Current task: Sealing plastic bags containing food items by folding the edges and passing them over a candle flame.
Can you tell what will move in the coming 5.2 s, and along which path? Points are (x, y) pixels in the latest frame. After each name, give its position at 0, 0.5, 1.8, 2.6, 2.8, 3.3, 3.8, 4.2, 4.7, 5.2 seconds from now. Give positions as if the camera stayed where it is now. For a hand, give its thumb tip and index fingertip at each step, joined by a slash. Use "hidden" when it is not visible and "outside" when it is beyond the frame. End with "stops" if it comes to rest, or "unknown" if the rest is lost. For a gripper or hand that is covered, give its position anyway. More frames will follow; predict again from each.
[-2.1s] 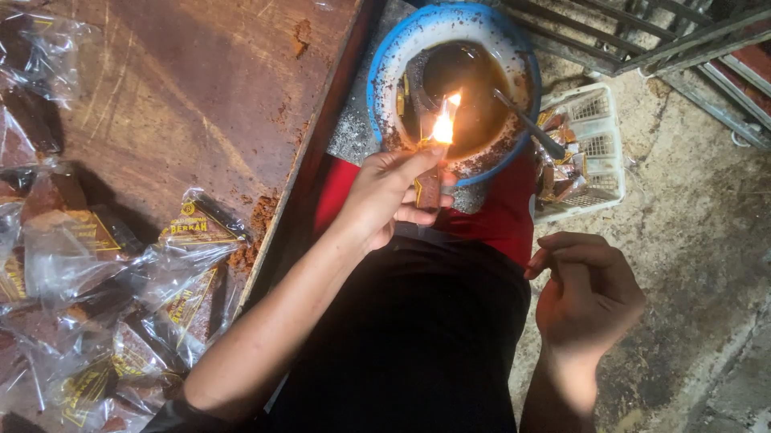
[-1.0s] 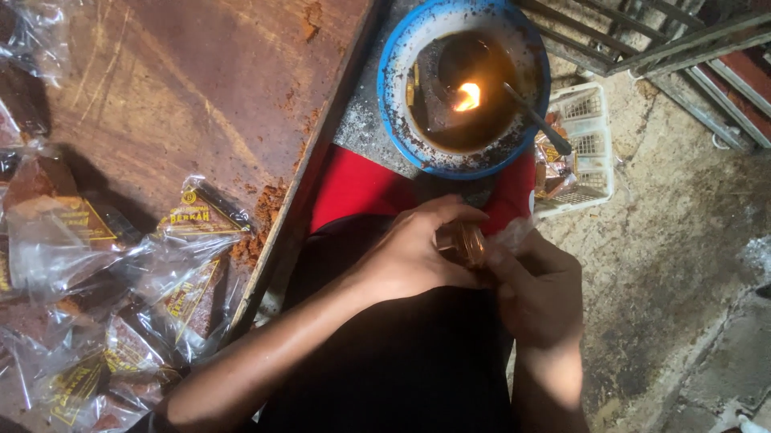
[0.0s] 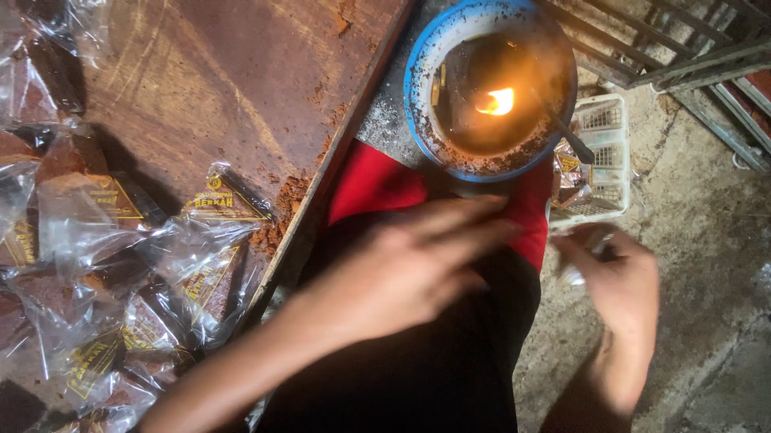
triangular brown food packet with yellow label: (220, 204) (231, 230) (483, 243) (479, 250) (482, 242) (481, 235) (475, 232) (473, 224) (486, 237) (464, 170)
left hand: (474, 289)/(515, 226) (217, 241)/(228, 233) (471, 213)/(474, 221) (439, 217)/(451, 209) (437, 206)/(456, 202) (426, 196)/(442, 199) (425, 194)/(440, 198) (421, 188)/(437, 191) (478, 246)/(489, 219) (479, 161)/(483, 163)
right hand: (557, 238)/(568, 259) (579, 232)/(599, 240) (526, 252)/(537, 240) (516, 265)/(509, 260) (517, 265)/(510, 255) (520, 250)/(517, 252) (500, 236)/(518, 257) (522, 243)/(526, 262) (557, 252)/(562, 261) (585, 268)/(594, 280)

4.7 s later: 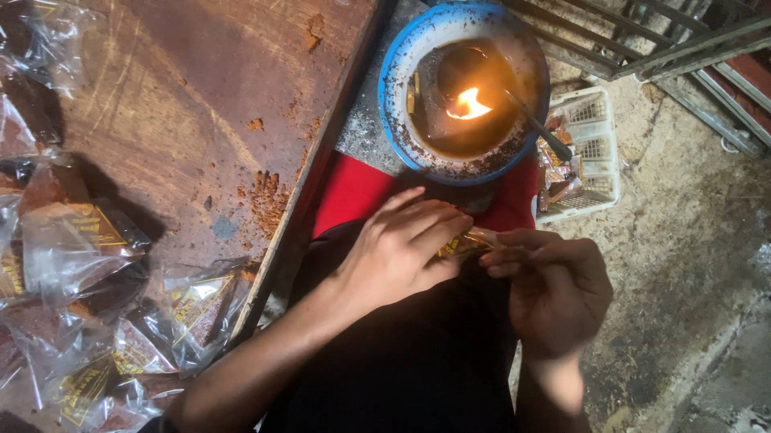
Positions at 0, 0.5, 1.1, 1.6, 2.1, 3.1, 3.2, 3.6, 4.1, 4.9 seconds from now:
triangular brown food packet with yellow label: (464, 243) (440, 177) (439, 170) (486, 261) (459, 248) hidden hidden hidden hidden hidden
triangular brown food packet in clear plastic: (54, 185) (54, 185) (54, 185) (54, 185) (54, 185) (79, 213) (81, 215) (90, 225) (173, 107) (496, 260)
triangular brown food packet with yellow label: (94, 231) (94, 231) (94, 231) (94, 231) (94, 231) hidden hidden hidden (308, 79) (305, 62)
left hand: (457, 252)/(465, 225) (450, 168)/(457, 169) (444, 173)/(449, 174) (481, 293)/(491, 240) (439, 257)/(475, 210) (149, 179)/(164, 161) (132, 225)/(125, 192) (101, 227)/(108, 204) (137, 111)/(81, 94) (482, 258)/(478, 249)
right hand: (534, 254)/(538, 262) (562, 267)/(571, 279) (552, 263)/(550, 274) (493, 252)/(494, 262) (464, 249)/(483, 257) (598, 241)/(617, 249) (585, 237)/(595, 245) (563, 228)/(568, 238) (504, 244)/(514, 245) (525, 241)/(511, 265)

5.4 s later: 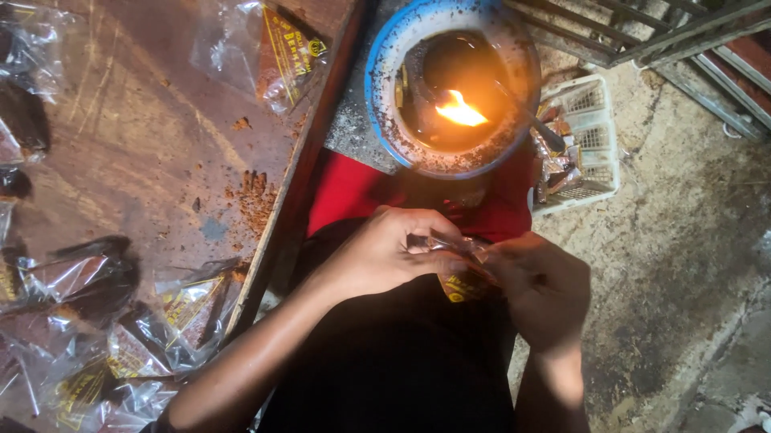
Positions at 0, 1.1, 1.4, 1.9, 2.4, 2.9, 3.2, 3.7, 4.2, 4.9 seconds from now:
triangular brown food packet in clear plastic: (464, 271) (459, 254) (461, 261) (460, 259) (453, 250) (461, 245) (452, 253) (426, 184) (438, 177) (476, 239)
left hand: (466, 268)/(465, 244) (438, 239)/(456, 230) (435, 240)/(451, 235) (427, 229)/(440, 224) (427, 232)/(437, 227) (462, 260)/(471, 225) (462, 267)/(471, 249) (429, 174)/(443, 169) (434, 154)/(452, 158) (480, 270)/(485, 219)
right hand: (481, 251)/(497, 250) (497, 271)/(498, 252) (493, 266)/(483, 246) (504, 268)/(491, 272) (498, 250)/(491, 262) (525, 244)/(527, 260) (475, 258)/(520, 196) (596, 206)/(612, 194) (575, 220)/(580, 208) (485, 232)/(492, 237)

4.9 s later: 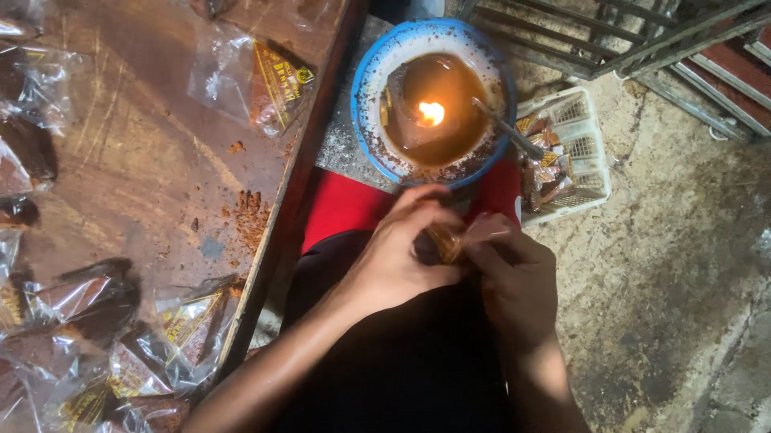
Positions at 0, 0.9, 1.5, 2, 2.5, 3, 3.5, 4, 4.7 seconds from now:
triangular brown food packet in clear plastic: (448, 241) (518, 252) hidden hidden hidden hidden hidden hidden hidden
triangular brown food packet with yellow label: (275, 85) (275, 85) (244, 81) (452, 264) (456, 281) (452, 279) (434, 239) (444, 226) (431, 232)
left hand: (459, 272)/(461, 224) (400, 206)/(387, 131) (228, 71)/(246, 94) (447, 262)/(446, 243) (436, 278)/(436, 269) (434, 268)/(431, 256) (410, 224)/(419, 231) (416, 238)/(406, 233) (403, 211)/(397, 213)
right hand: (463, 235)/(469, 240) (508, 233)/(511, 241) (537, 228)/(555, 223) (466, 246)/(472, 255) (466, 231)/(472, 237) (461, 225)/(485, 256) (472, 232)/(490, 234) (501, 214)/(503, 214) (464, 227)/(477, 244)

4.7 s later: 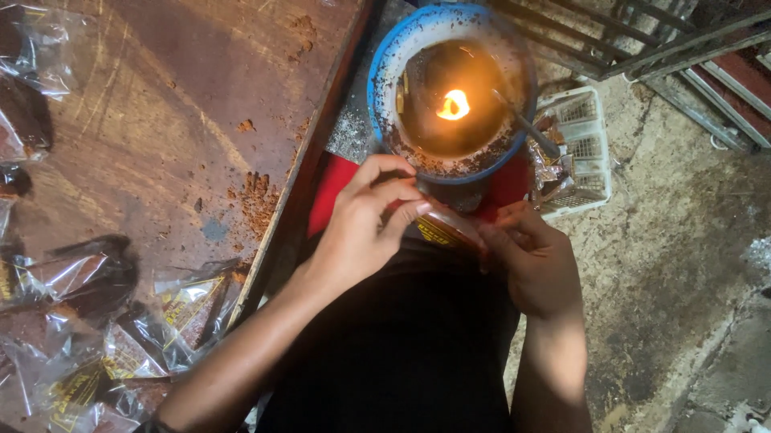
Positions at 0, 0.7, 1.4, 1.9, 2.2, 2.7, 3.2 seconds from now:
triangular brown food packet with yellow label: (448, 227) (448, 229) (437, 248) (430, 155) (431, 147) (434, 161) (456, 239)
left hand: (428, 205)/(420, 206) (449, 231)/(451, 212) (462, 250)/(451, 265) (450, 157)/(446, 169) (450, 147)/(445, 158) (450, 168)/(443, 175) (476, 250)/(473, 235)
right hand: (485, 224)/(497, 243) (466, 246)/(481, 257) (438, 274)/(450, 204) (492, 234)/(525, 188) (491, 236)/(518, 196) (483, 234)/(502, 200) (475, 223)/(476, 223)

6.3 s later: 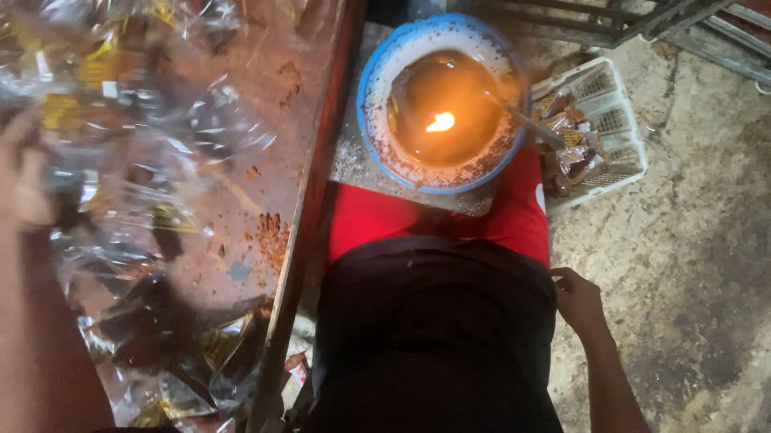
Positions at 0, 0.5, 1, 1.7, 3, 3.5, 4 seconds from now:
bunch of clear-wrapped brown food packets: (114, 132) (192, 236) stops
right hand: (554, 287)/(548, 278) (550, 296)/(552, 292) (552, 321)/(547, 315) (556, 273)/(561, 270) (47, 399)/(84, 320) (513, 263)/(550, 237) (527, 232)/(537, 232)

